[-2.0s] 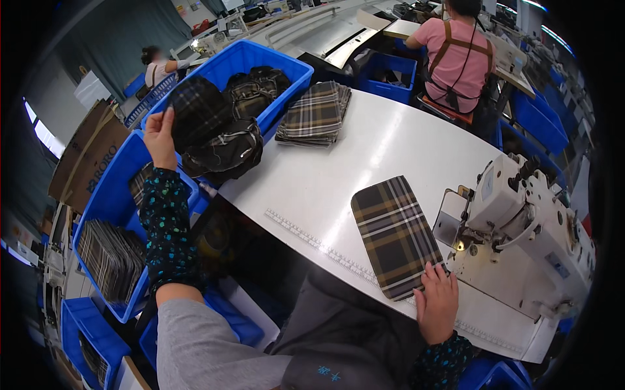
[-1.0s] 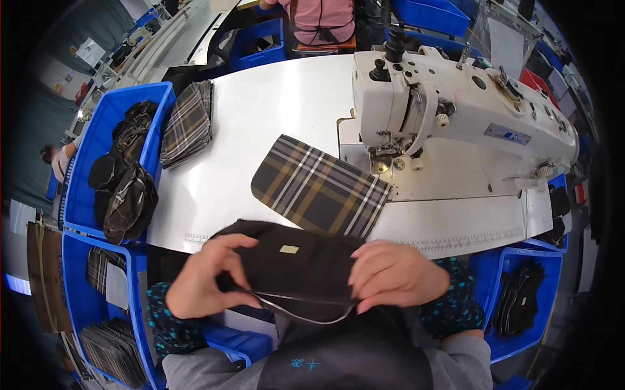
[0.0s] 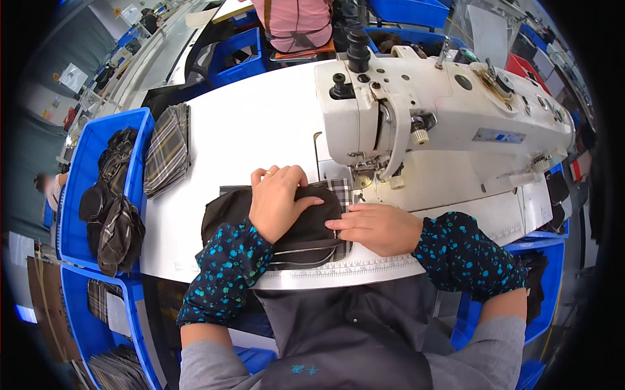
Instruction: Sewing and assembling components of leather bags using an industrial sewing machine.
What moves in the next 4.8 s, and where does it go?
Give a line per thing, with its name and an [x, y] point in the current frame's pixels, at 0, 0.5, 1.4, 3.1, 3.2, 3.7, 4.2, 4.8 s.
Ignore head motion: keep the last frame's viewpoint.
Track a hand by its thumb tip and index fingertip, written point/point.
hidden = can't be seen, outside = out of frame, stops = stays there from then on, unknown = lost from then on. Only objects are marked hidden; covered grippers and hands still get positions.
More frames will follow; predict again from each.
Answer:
plaid fabric panel: [293, 222] hidden hidden hidden hidden hidden [293, 210] [273, 222]
dark zippered bag piece: [273, 224] [280, 219] [288, 214] [288, 206] [287, 202] [291, 196] stops
left hand: [316, 202]/[305, 185] [328, 191]/[325, 186] [334, 190]/[328, 186] [334, 182]/[332, 171] [334, 179]/[334, 168] [327, 177]/[323, 161] [322, 247]/[347, 210] [341, 235]/[350, 212]
right hand: [357, 238]/[341, 235] [353, 253]/[339, 247] [355, 234]/[346, 219] [358, 223]/[351, 206] [361, 216]/[352, 199] [364, 212]/[353, 190] [366, 245]/[363, 233] [361, 248]/[357, 232]

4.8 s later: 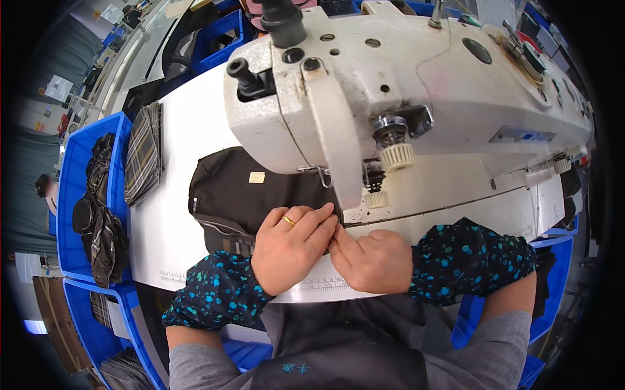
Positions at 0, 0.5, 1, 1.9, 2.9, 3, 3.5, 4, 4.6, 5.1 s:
plaid fabric panel: [244, 232] [244, 233] [241, 214] [238, 210] [238, 207] [238, 207] hidden hidden [309, 267] [325, 249]
dark zippered bag piece: [262, 198] [263, 194] [258, 177] [256, 175] [253, 169] [253, 168] [249, 188] [261, 218] [276, 235] [286, 238]
left hand: [322, 242]/[332, 217] [325, 237]/[335, 214] [322, 208]/[328, 191] [324, 195]/[333, 181] [308, 201]/[325, 182] [309, 198]/[328, 178] [315, 208]/[330, 185] [319, 210]/[325, 193] [327, 217]/[332, 185] [319, 203]/[318, 189]
right hand: [346, 257]/[340, 239] [346, 254]/[341, 236] [346, 230]/[337, 212] [347, 224]/[337, 203] [341, 224]/[330, 200] [342, 225]/[330, 201] [342, 225]/[332, 203] [347, 218]/[346, 211] [346, 223]/[351, 219] [350, 212]/[352, 208]

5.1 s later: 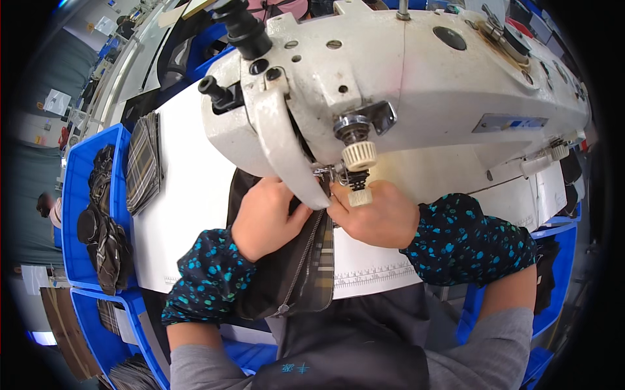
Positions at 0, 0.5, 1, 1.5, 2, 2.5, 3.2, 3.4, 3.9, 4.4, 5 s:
dark zippered bag piece: [281, 239] [276, 239] [278, 241] [278, 242] [281, 240] [282, 237] [283, 221] [282, 219] [276, 197] [273, 197] [273, 190]
left hand: [311, 203]/[310, 190] [289, 192]/[277, 201] [292, 220]/[298, 209] [310, 236]/[323, 215] [308, 240]/[317, 221] [319, 243]/[327, 222] [318, 240]/[329, 223] [318, 238]/[330, 223] [311, 202]/[321, 191] [305, 203]/[297, 190] [300, 215]/[306, 208]
right hand: [343, 211]/[346, 206] [347, 201]/[328, 186] [336, 222]/[320, 210] [341, 266]/[345, 260] [343, 283]/[340, 269] [344, 287]/[335, 268] [346, 273]/[338, 252] [346, 271]/[339, 252] [337, 235]/[333, 218] [324, 210]/[323, 194] [341, 234]/[347, 233]

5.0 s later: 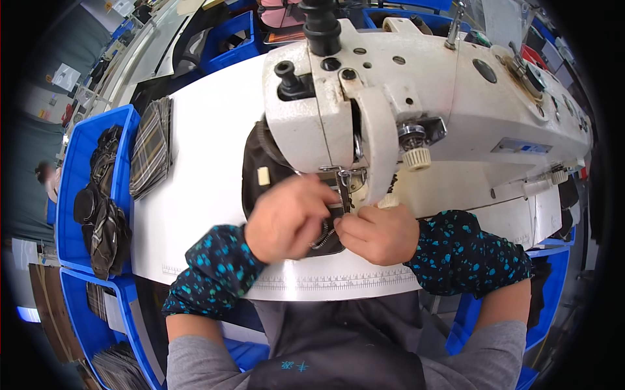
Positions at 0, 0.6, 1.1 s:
left hand: [315, 215]/[325, 208] [314, 232]/[334, 224] [324, 253]/[337, 244]
right hand: [352, 237]/[358, 237] [361, 235]/[367, 235] [357, 261]/[360, 259]

